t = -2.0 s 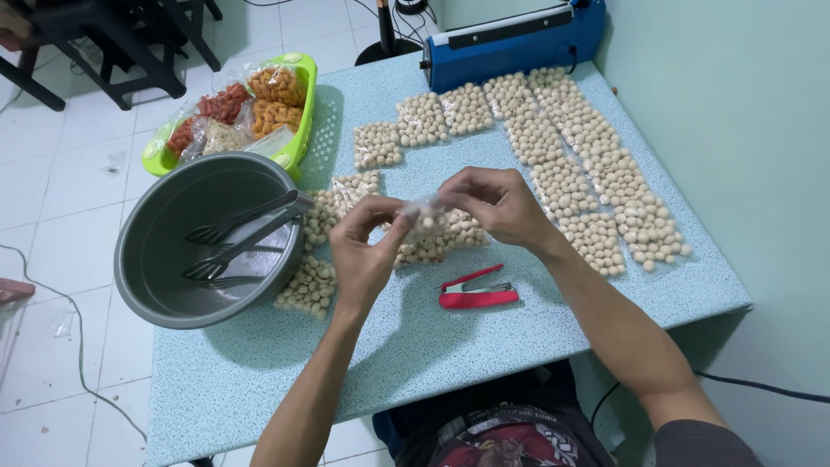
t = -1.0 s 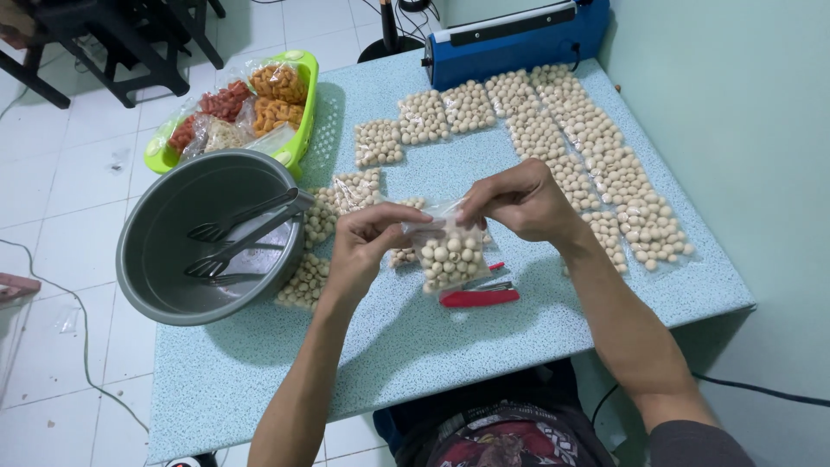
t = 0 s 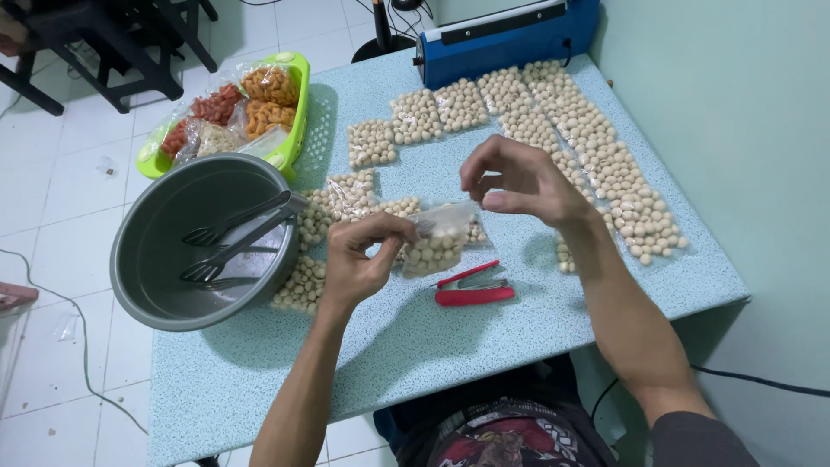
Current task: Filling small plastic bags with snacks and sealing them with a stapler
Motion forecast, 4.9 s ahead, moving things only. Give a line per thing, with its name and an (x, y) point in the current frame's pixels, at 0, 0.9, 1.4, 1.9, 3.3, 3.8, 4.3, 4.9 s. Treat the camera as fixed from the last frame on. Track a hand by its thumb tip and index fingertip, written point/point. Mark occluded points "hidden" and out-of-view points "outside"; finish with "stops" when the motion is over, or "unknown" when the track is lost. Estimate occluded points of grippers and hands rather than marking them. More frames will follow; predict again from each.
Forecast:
red stapler: (475, 291) (475, 291) (475, 291) (475, 291) (469, 288) (479, 178) stops
clear bag of round white snacks: (436, 243) (447, 253) (439, 250) (445, 237) (414, 227) (442, 240) (452, 246) (454, 248)
left hand: (399, 232)/(415, 238) (422, 227)/(428, 211) (414, 238)/(429, 238) (415, 243)/(438, 240) (395, 213)/(397, 211) (431, 233)/(434, 230) (441, 239)/(448, 232) (447, 242)/(453, 234)
right hand: (476, 206)/(463, 186) (452, 221)/(449, 215) (467, 218)/(451, 218) (444, 226)/(449, 227) (471, 310)/(465, 272) (477, 135)/(457, 171) (462, 141)/(462, 196) (456, 143)/(457, 198)

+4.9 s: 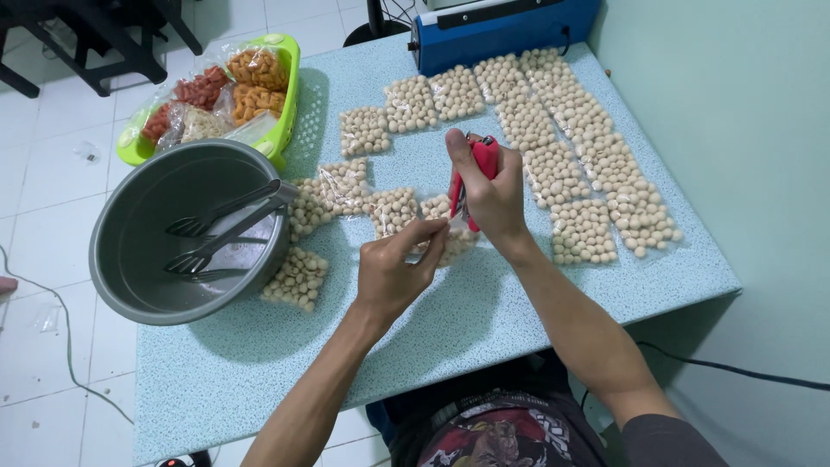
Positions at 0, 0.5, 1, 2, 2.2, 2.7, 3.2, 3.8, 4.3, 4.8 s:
red stapler: (476, 171) (472, 172) (472, 174) (436, 273) (453, 285) stops
clear bag of round white snacks: (450, 241) (449, 241) (449, 245) (385, 200) (395, 205) (414, 209) (437, 171) (431, 162) stops
clear bag of round white snacks: (554, 174) (554, 174) (554, 174) (554, 174) (554, 174) (554, 174) (554, 174) (554, 174) (550, 177) (533, 199)
left hand: (443, 235)/(450, 227) (440, 234)/(444, 229) (444, 236)/(448, 238) (366, 187)/(363, 180) (371, 187)/(366, 179) (408, 200)/(402, 195) (416, 209)/(403, 184) (433, 219)/(431, 199) (444, 230)/(446, 207) (412, 209)/(415, 199)
right hand: (454, 133)/(455, 190) (448, 138)/(454, 190) (450, 135)/(451, 192) (418, 302)/(438, 275) (429, 230)/(456, 203) (420, 219)/(419, 189) (445, 151)/(458, 134) (428, 177)/(416, 156) (528, 176)/(544, 144) (505, 188)/(517, 174)

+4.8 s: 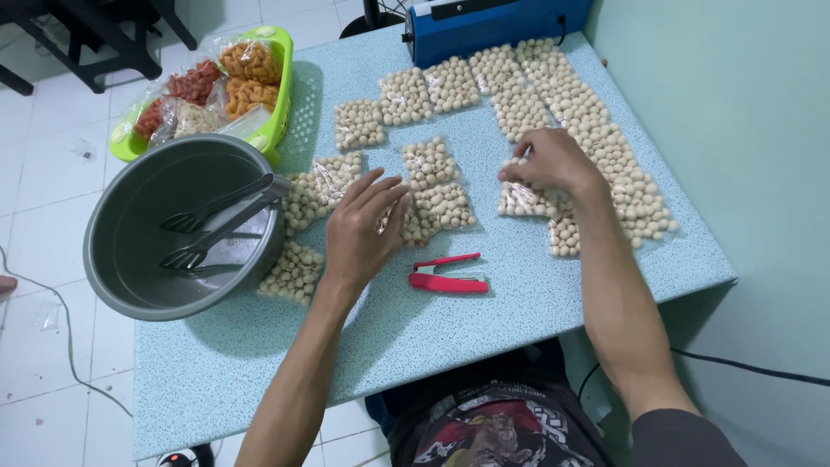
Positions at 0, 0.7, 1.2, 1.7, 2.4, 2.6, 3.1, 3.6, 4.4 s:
clear bag of round white snacks: (529, 192) (422, 205) (432, 193) (429, 204) (438, 220) (421, 208) (423, 206) (396, 204) (413, 210)
left hand: (407, 203)/(410, 193) (441, 227)/(426, 197) (461, 249)/(444, 195) (448, 228)/(450, 210) (455, 226)/(458, 216) (442, 215)/(445, 201) (435, 212)/(442, 200) (358, 188)/(367, 176) (398, 207)/(396, 182)
right hand: (501, 182)/(513, 167) (429, 217)/(441, 160) (447, 185)/(460, 132) (441, 157)/(458, 81) (460, 150)/(454, 114) (446, 186)/(445, 142) (462, 159)/(464, 119) (417, 198)/(416, 201) (444, 189)/(438, 188)

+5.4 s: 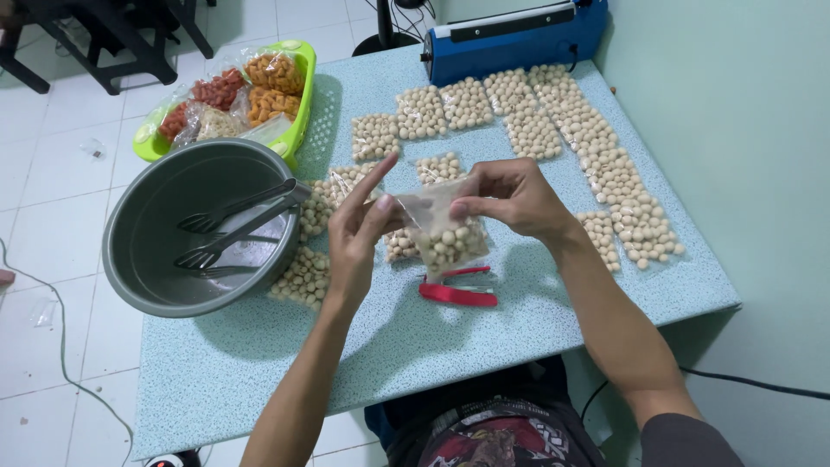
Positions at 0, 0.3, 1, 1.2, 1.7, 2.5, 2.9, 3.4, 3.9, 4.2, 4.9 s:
clear bag of round white snacks: (446, 233) (447, 227) (454, 250) (454, 250) (453, 252) (458, 249) (459, 254) (446, 237) (441, 227) (442, 230) (407, 225)
left hand: (390, 200)/(393, 157) (429, 218)/(432, 205) (410, 221)/(422, 213) (410, 222)/(421, 224) (414, 235)/(433, 234) (437, 227)/(438, 214) (426, 233)/(433, 217) (426, 241)/(439, 233) (416, 242)/(435, 218) (432, 228)/(438, 219) (392, 215)/(396, 212)
right hand: (452, 211)/(454, 209) (453, 205)/(456, 200) (469, 210)/(470, 212) (469, 212)/(466, 216) (446, 226)/(450, 227) (465, 219)/(458, 218) (474, 222)/(472, 221) (465, 214)/(449, 203) (462, 211)/(455, 210) (454, 219)/(449, 218) (462, 305)/(468, 261)

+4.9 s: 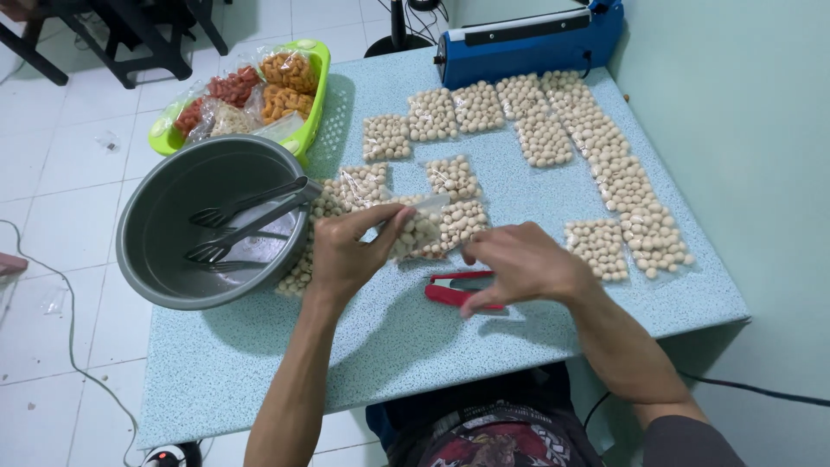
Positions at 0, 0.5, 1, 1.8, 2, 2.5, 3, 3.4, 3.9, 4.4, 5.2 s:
red stapler: (459, 293) (541, 184) (497, 192) (511, 213) (512, 210) (516, 193) (496, 192) (498, 189) (494, 196) (459, 262) (456, 294)
clear bag of round white snacks: (415, 227) (443, 232) (465, 252) (470, 253) (468, 252) (471, 244) (476, 253) (471, 249) (475, 257) (419, 212) (523, 180)
left hand: (401, 217)/(405, 213) (427, 231)/(431, 231) (457, 249)/(459, 252) (460, 251)/(462, 251) (463, 248)/(465, 243) (454, 248)/(461, 248) (462, 251)/(469, 252) (460, 249)/(462, 242) (468, 250)/(474, 258) (398, 210)/(399, 211) (394, 231)/(382, 210)
right hand: (467, 309)/(474, 265) (527, 214)/(511, 200) (479, 162)/(468, 205) (481, 238)/(477, 229) (484, 234)/(482, 230) (517, 149)/(484, 184) (480, 153)/(475, 206) (483, 151)/(476, 194) (475, 156)/(472, 206) (440, 279)/(450, 259) (518, 159)/(520, 152)

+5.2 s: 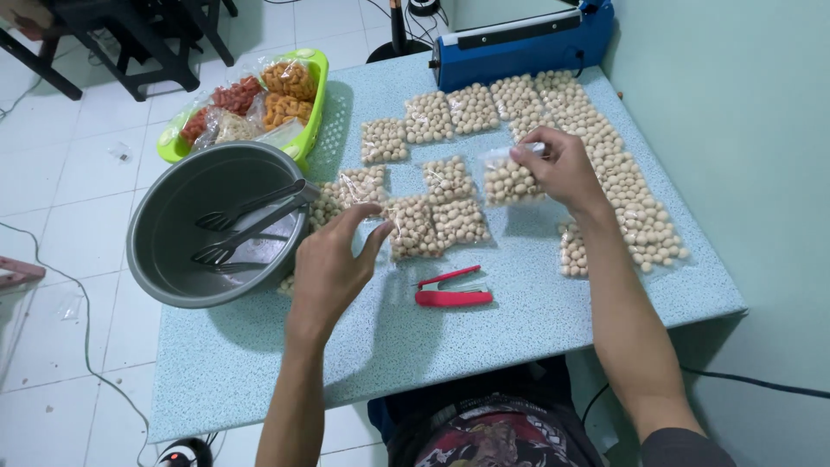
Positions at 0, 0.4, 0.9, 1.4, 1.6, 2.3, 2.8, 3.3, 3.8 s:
clear bag of round white snacks: (514, 178) (506, 204) stops
clear bag of round white snacks: (288, 283) (328, 273) (360, 277) (447, 207) (449, 215) (424, 213) (414, 227) (412, 227) (407, 230)
left hand: (388, 229)/(376, 210) (370, 288)/(355, 261) (371, 294)/(354, 256) (395, 195)/(455, 210) (450, 246)/(464, 232) (452, 243)/(431, 191) (442, 231)/(435, 219) (441, 236)/(438, 226) (436, 230)/(436, 223)
right hand: (510, 158)/(511, 151) (491, 162)/(501, 148) (438, 200)/(436, 196) (438, 218)/(428, 185) (449, 187)/(455, 210) (444, 203)/(441, 208) (429, 204)/(430, 205) (451, 186)/(454, 177) (459, 166)/(458, 153)

